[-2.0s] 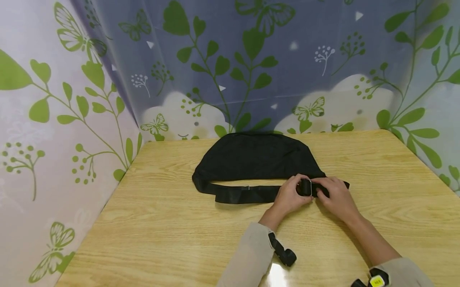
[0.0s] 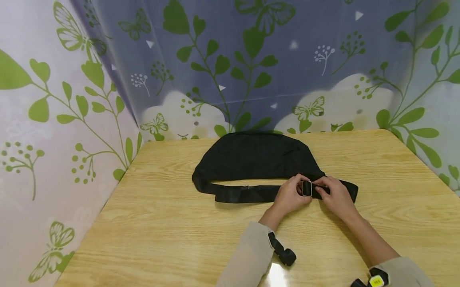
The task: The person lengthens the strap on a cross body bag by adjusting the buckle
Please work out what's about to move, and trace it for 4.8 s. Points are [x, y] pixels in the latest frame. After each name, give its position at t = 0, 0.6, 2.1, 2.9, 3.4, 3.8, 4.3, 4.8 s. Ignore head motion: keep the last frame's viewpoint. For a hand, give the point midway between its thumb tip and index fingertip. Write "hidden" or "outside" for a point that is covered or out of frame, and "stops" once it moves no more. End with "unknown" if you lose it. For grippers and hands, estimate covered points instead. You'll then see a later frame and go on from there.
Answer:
left hand: [306, 188] [301, 181] [297, 175] stops

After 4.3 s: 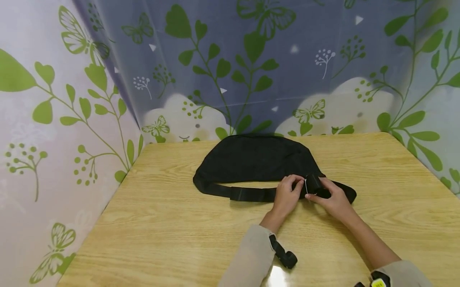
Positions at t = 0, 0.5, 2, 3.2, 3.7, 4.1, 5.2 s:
left hand: [300, 178] [298, 178] [307, 184] [305, 188] stops
right hand: [305, 184] [309, 181] [306, 187] [311, 185] [315, 185] [309, 184] [320, 188]

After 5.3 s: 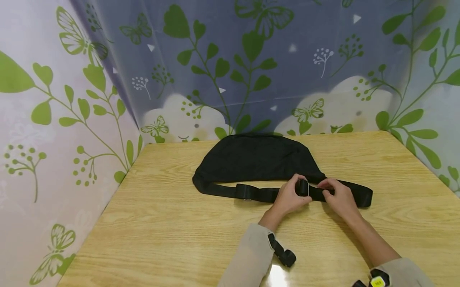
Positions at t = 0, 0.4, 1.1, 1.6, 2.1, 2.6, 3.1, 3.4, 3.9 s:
left hand: [305, 186] [307, 187] [306, 189] [308, 189] [309, 190] [308, 189] [308, 190] [305, 189] [270, 190]
right hand: [316, 186] [307, 184] [314, 186] [312, 185] [310, 185] [312, 185] [312, 185] [311, 184] [302, 188]

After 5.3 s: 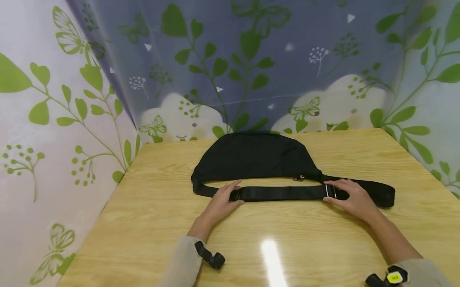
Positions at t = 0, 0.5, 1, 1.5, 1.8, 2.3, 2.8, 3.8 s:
left hand: [243, 188] [236, 194] [230, 200] [262, 204] [313, 207] [315, 232] [305, 265] [202, 177]
right hand: [319, 189] [319, 196] [311, 198] [315, 179] [310, 172] [313, 174] stops

